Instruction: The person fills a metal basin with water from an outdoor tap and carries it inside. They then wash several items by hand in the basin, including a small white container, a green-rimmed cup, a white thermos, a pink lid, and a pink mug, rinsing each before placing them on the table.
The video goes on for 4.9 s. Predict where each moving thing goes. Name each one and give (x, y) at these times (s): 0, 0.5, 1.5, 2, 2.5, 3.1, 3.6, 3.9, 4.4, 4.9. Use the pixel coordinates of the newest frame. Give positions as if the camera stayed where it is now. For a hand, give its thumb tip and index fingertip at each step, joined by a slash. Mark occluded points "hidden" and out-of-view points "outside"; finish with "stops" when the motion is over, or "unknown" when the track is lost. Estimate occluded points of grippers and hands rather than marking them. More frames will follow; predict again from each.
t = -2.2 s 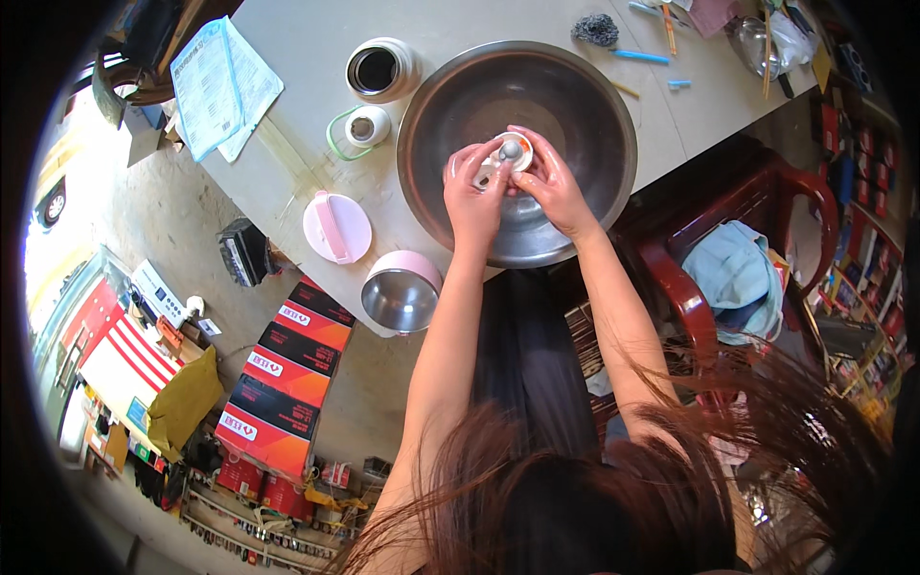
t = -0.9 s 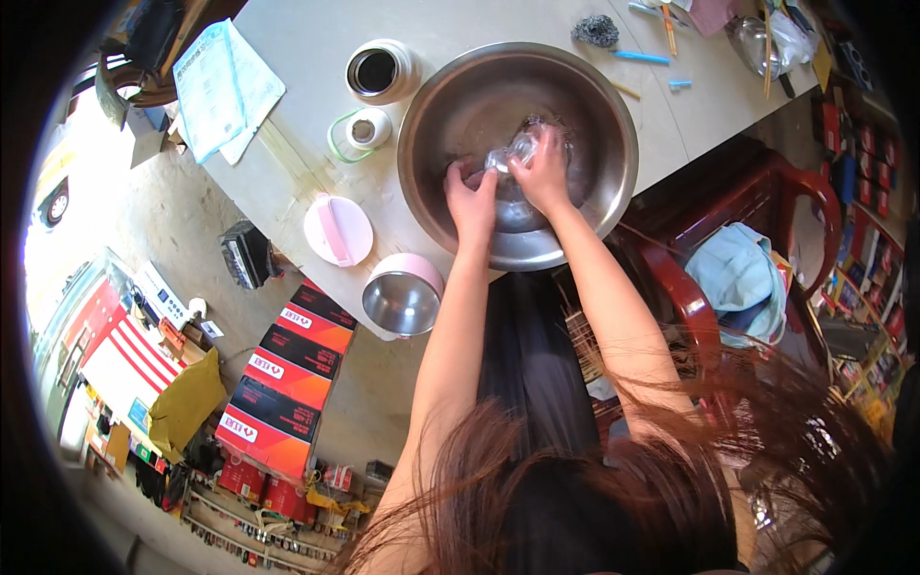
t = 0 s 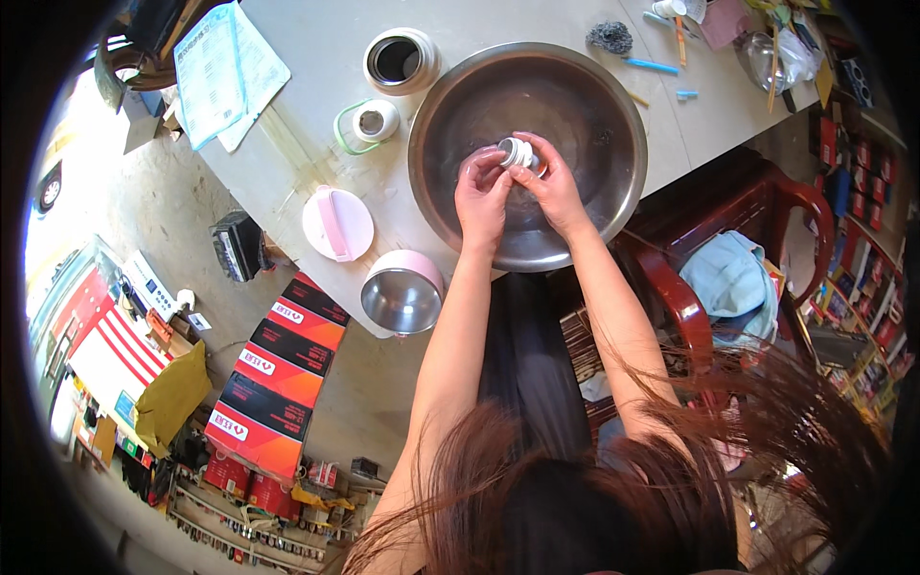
white round strainer insert: (517, 152) (520, 137) (539, 175) (550, 171) (546, 170) (543, 181) (539, 182) (538, 178) (533, 172) (519, 165)
left hand: (509, 171)/(500, 154) (490, 172)/(490, 163) (525, 192)/(518, 165) (534, 197)/(530, 180) (528, 196)/(519, 181) (522, 188)/(520, 175) (516, 187)/(512, 184) (517, 188)/(514, 177) (514, 175)/(513, 176) (501, 164)/(508, 166)
right hand: (512, 169)/(519, 137) (523, 154)/(531, 123) (555, 190)/(535, 143) (550, 200)/(553, 145) (541, 193)/(555, 147) (543, 200)/(554, 160) (539, 202)/(544, 168) (535, 198)/(545, 162) (530, 188)/(538, 160) (525, 173)/(531, 149)

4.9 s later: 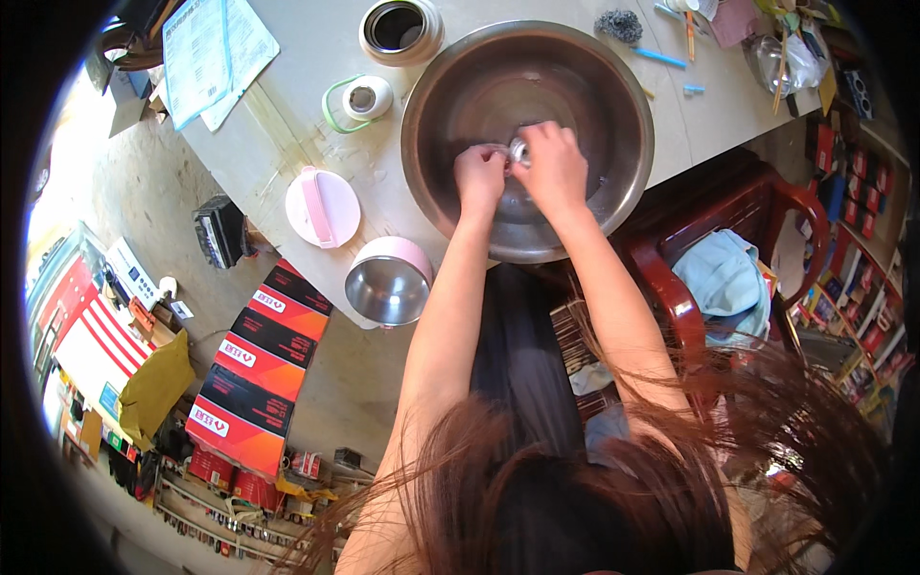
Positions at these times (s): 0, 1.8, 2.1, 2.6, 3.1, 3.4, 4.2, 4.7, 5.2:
white stopper with orange button: hidden (558, 194) (572, 205) (593, 194) (624, 231) (603, 231) (722, 265) (573, 159) (606, 148)
white round strainer insert: (517, 151) (580, 156) (583, 188) (583, 202) (607, 212) (593, 212) (683, 260) (551, 161) (593, 142)
white cup lid with green rim and loop: (365, 98) (365, 98) (365, 98) (365, 98) (365, 98) (365, 98) (365, 98) (362, 101) (325, 125)
left hand: (498, 150)/(505, 152) (543, 173)/(561, 171) (558, 169)/(581, 176) (564, 178)/(575, 164) (618, 264)/(596, 196) (607, 259)/(579, 198) (516, 204)/(492, 171) (375, 113)/(350, 79) (316, 145)/(313, 117)
right hand: (524, 159)/(532, 134) (574, 179)/(583, 135) (567, 225)/(577, 153) (614, 166)/(581, 161) (659, 194)/(607, 180) (660, 197)/(597, 184) (662, 307)/(691, 185) (559, 182)/(567, 132) (590, 170)/(603, 128)

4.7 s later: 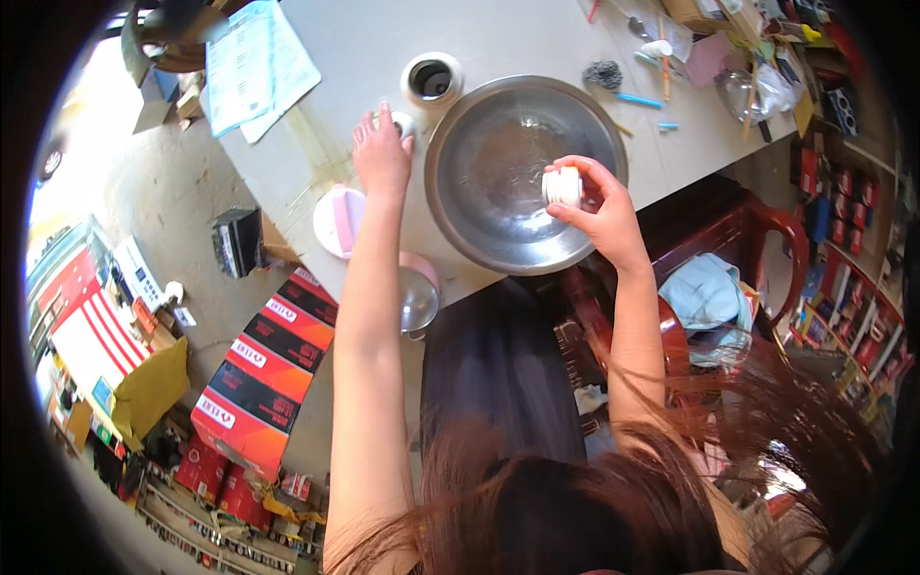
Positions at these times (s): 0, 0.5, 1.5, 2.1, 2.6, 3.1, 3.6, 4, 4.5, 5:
white stopper with orange button: (569, 185) (597, 178) (657, 169) (647, 191) (650, 186) (613, 205) (575, 224) (566, 199) (484, 242) (415, 281)
white round strainer insert: (552, 187) (586, 174) (665, 173) (653, 199) (658, 196) hidden hidden hidden hidden hidden
white cup lid with green rim and loop: (400, 126) (374, 141) (526, 162) (510, 167) (515, 174) (521, 177) (527, 179) (531, 174) (542, 174) (528, 171)
left hand: (409, 138)/(393, 106) (366, 156)/(363, 133) (524, 186)/(533, 158) (502, 157)/(502, 155) (514, 182)/(490, 164) (513, 189)/(502, 168) (526, 193)/(514, 180) (534, 191)/(506, 174) (537, 193)/(526, 182) (523, 185)/(516, 186)
right hand: (557, 202)/(566, 165) (583, 195)/(594, 163) (655, 169)/(663, 162) (638, 187)/(657, 188) (645, 190)/(662, 182) (535, 190)/(553, 192) (565, 196)/(575, 170) (565, 162)/(566, 157) (415, 302)/(404, 295) (520, 177)/(535, 162)

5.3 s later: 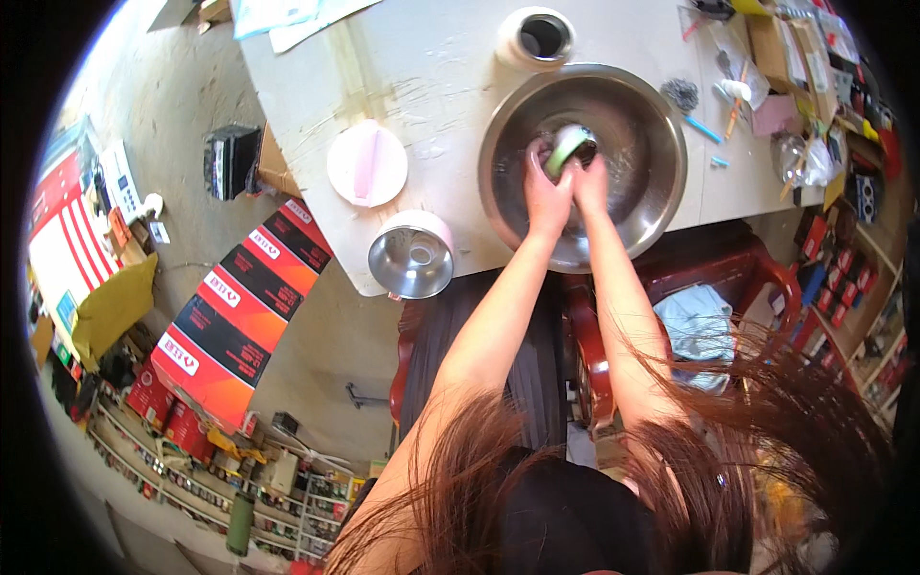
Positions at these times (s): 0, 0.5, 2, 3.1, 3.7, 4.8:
white cup lid with green rim and loop: (574, 147) (577, 147) (563, 155) (563, 167) (560, 166) (588, 160)
left hand: (567, 165)/(544, 143) (566, 152)/(557, 129) (555, 130)/(558, 149) (566, 163)/(547, 149) (539, 151)/(557, 148) (543, 180)/(542, 167)
right hand: (569, 156)/(573, 156) (581, 162)/(584, 163) (552, 176)/(556, 178) (588, 169)/(583, 162) (590, 151)/(574, 149) (602, 152)/(600, 152)

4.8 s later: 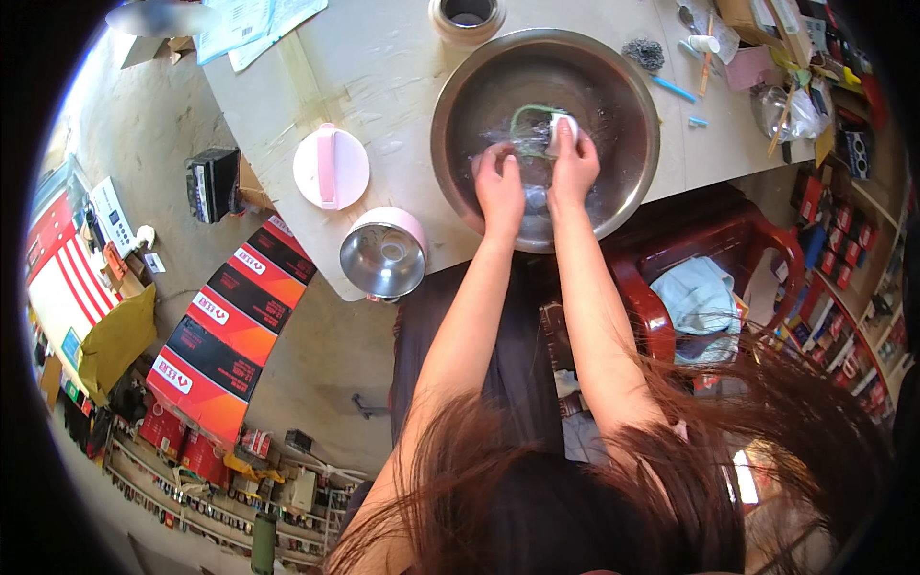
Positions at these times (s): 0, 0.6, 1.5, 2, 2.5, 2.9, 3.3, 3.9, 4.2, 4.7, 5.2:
white stopper with orange button: (392, 249) (392, 249) (402, 240) (537, 174) (579, 184) hidden hidden hidden hidden hidden hidden
white cup lid with green rim and loop: (558, 135) (597, 162) (613, 157) (625, 163) (585, 175) (532, 175) (329, 75) (335, 61) (325, 62) stops
white thermos body: (467, 14) (467, 14) (467, 14) (467, 14) (467, 14) (467, 14) (467, 14) (437, 12) (445, 66) (462, 243) (333, 397)
left hand: (511, 160)/(510, 147) (527, 193)/(514, 181) (424, 237)/(387, 219) (554, 190)/(549, 149) (582, 210)/(578, 154) (535, 200)/(537, 164) (358, 87)/(323, 66) (352, 77)/(316, 51) (369, 102)/(325, 60) (478, 216)/(412, 154) (348, 407)/(320, 398)
right hand: (571, 125)/(571, 126) (570, 178)/(627, 143) (588, 166)/(638, 146) (616, 160)/(647, 153) (619, 168)/(583, 157) (572, 160)/(527, 152) (491, 83)/(543, 52) (407, 54)/outside (406, 121)/outside (407, 374)/(525, 201) (471, 331)/(468, 276)

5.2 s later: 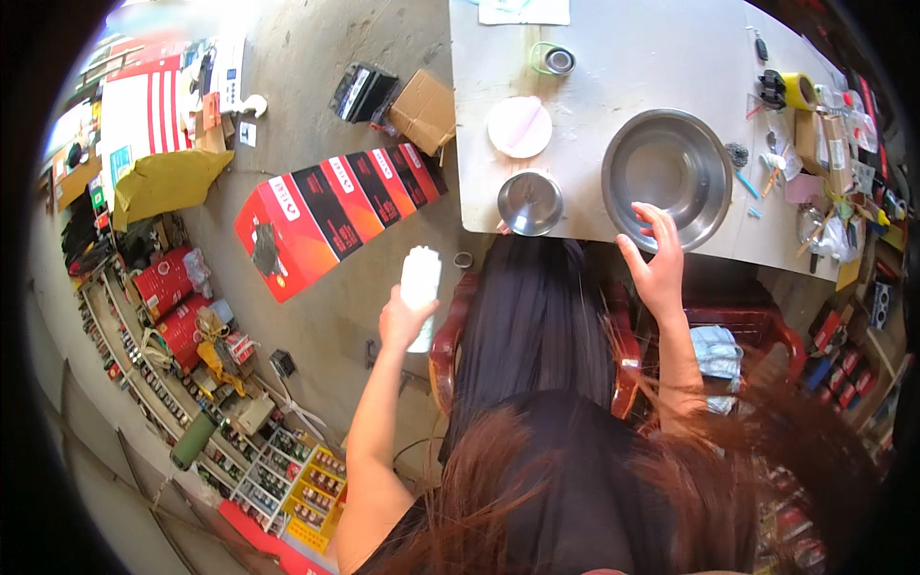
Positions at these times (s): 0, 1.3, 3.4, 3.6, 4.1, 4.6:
white thermos body: (418, 295) (647, 166) (651, 205) (642, 205) (649, 201) (660, 212)
left hand: (433, 305)/(405, 291) (584, 263)/(583, 255) (656, 197)/(651, 197) (649, 193)/(641, 196) (657, 228)/(639, 195) (672, 216)/(667, 214)
right hand: (623, 237)/(638, 205) (634, 175)/(658, 159) (684, 177)/(674, 176) (679, 182)/(667, 176) (669, 165)/(661, 177) (676, 172)/(667, 167)

